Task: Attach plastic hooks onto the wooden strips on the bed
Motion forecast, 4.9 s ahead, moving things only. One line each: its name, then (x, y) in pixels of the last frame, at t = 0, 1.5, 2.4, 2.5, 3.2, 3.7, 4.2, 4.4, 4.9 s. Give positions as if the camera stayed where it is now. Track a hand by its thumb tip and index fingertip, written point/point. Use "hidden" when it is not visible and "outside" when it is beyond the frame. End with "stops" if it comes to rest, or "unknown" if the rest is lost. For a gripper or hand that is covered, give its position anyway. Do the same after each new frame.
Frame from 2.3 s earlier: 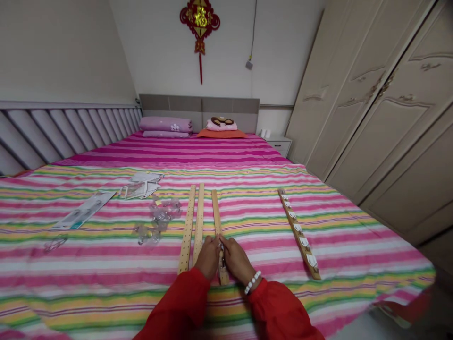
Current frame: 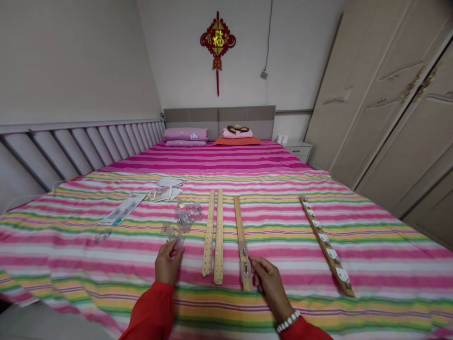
clear plastic adhesive hook: (179, 243) (227, 299) (227, 300) (227, 300) (230, 274) (233, 254) (242, 238) (245, 232) (241, 222)
left hand: (182, 247)/(178, 239) (237, 244)/(236, 245) (225, 301)/(225, 308) (225, 302)/(225, 306) (219, 307)/(221, 301) (234, 259)/(232, 249) (243, 245)/(241, 232) (241, 236)/(235, 234) (243, 221)/(236, 225)
right hand: (252, 260)/(248, 259) (251, 253)/(251, 255) (255, 270)/(254, 272) (254, 269)/(253, 272) (255, 269)/(253, 273) (248, 256)/(245, 253) (248, 239)/(248, 232) (251, 233)/(251, 227) (249, 221)/(249, 226)

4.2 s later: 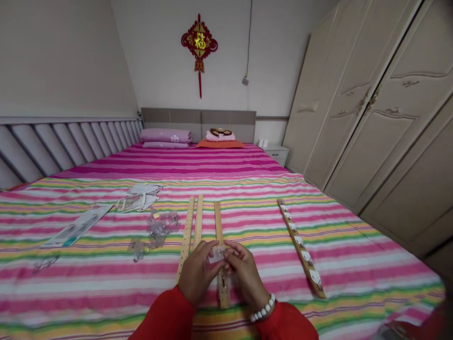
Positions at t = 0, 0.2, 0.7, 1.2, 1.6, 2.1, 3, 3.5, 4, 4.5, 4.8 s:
clear plastic adhesive hook: (219, 252) (222, 244) (218, 234) (220, 239) (220, 240) stops
clear plastic adhesive hook: (137, 253) (137, 253) (137, 253) (137, 253) (137, 253) (137, 253) (137, 253) (137, 253) (136, 253) (154, 245) (188, 244)
left hand: (220, 259)/(219, 244) (218, 249)/(213, 246) (221, 232)/(214, 236) (221, 237)/(217, 237) (219, 238)/(216, 237) (217, 240)/(215, 238) (222, 244)/(223, 240) (218, 246)/(218, 236) (143, 257)/(135, 258) (155, 251)/(149, 255) (191, 249)/(184, 253)
right hand: (225, 252)/(226, 243) (228, 244)/(229, 237) (227, 232)/(227, 236) (224, 240)/(227, 246) (224, 241)/(228, 247) (223, 241)/(227, 248) (221, 244)/(216, 234) (223, 246)/(220, 234) (226, 244)/(224, 236) (228, 243)/(227, 235) (230, 241)/(229, 237)

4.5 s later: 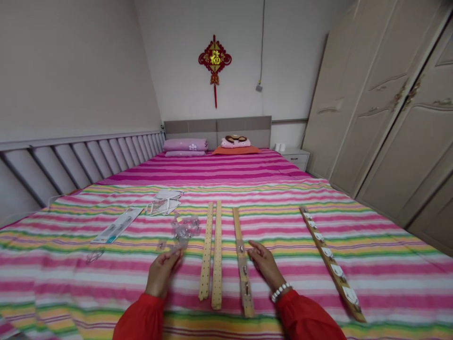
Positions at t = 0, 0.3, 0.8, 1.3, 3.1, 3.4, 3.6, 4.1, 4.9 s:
clear plastic adhesive hook: (180, 246) (211, 247) (235, 253) (240, 248) (239, 229) (239, 230) stops
left hand: (181, 252)/(176, 254) (215, 251)/(208, 255) (236, 256)/(234, 254) (237, 246)/(236, 246) (238, 232)/(237, 230) (238, 233)/(238, 231) (237, 233)/(237, 232) (237, 234)/(240, 230) (240, 234)/(240, 230)
right hand: (249, 249)/(247, 241) (250, 247)/(250, 243) (242, 251)/(240, 249) (246, 243)/(245, 246) (242, 231)/(243, 229) (243, 232)/(243, 229) (242, 231)/(244, 230) (241, 233)/(239, 228) (239, 233)/(234, 229)

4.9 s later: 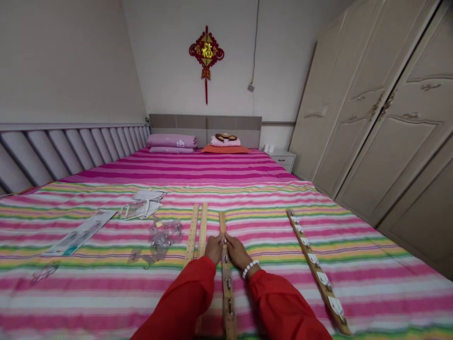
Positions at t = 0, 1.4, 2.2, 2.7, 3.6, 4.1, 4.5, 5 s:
clear plastic adhesive hook: (135, 255) (126, 261) (208, 252) (223, 248) (226, 246) (225, 221) stops
left hand: (226, 241)/(227, 236) (126, 259)/(124, 262) (206, 255)/(205, 250) (216, 248)/(215, 246) (225, 250)/(222, 250) (225, 224)/(221, 224) (222, 225)/(221, 227) (221, 227)/(221, 226)
right hand: (225, 240)/(220, 234) (234, 246)/(236, 242) (222, 255)/(223, 240) (228, 250)/(227, 251) (229, 243)/(228, 240) (227, 224)/(227, 219) (226, 224)/(227, 222) (225, 226)/(227, 225)

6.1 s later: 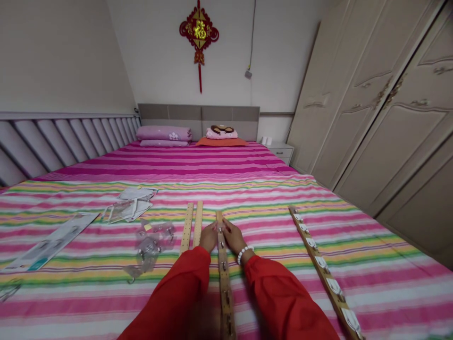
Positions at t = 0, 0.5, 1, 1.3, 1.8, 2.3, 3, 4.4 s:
wooden strip: (224, 276) (225, 277) (231, 298) (230, 295) (230, 298) (228, 300) stops
clear plastic adhesive hook: (220, 229) (224, 259) stops
clear plastic adhesive hook: (133, 274) (133, 274) (133, 274) (132, 275) (130, 276) (152, 286) (205, 292) (223, 243)
left hand: (219, 231)/(222, 226) (218, 244)/(217, 249) (222, 265)/(222, 270) (153, 267)/(156, 261) (124, 276)/(132, 270) (147, 294)/(149, 281) (205, 297)/(201, 292) (224, 247)/(219, 242)
right hand: (222, 227)/(219, 221) (221, 241)/(226, 250) (224, 261)/(224, 270) (227, 262)/(225, 266) (230, 259)/(230, 267) (231, 260)/(231, 265) (210, 288)/(210, 268) (226, 245)/(228, 247)

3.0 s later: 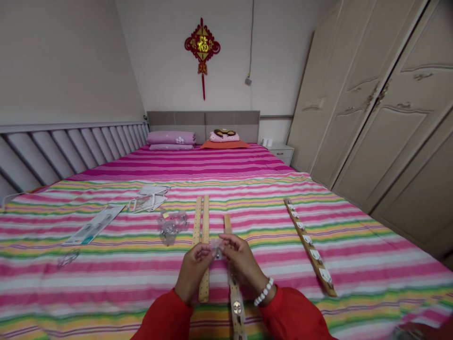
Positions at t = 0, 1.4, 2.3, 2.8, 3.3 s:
clear plastic adhesive hook: (217, 250) (228, 223) stops
left hand: (217, 252)/(213, 251) (229, 224)/(225, 222) (225, 226)/(222, 221) (224, 225)/(226, 219) (229, 226)/(232, 220)
right hand: (220, 246)/(219, 236) (230, 223)/(232, 225) (229, 224)/(230, 222) (228, 224)/(224, 219) unknown

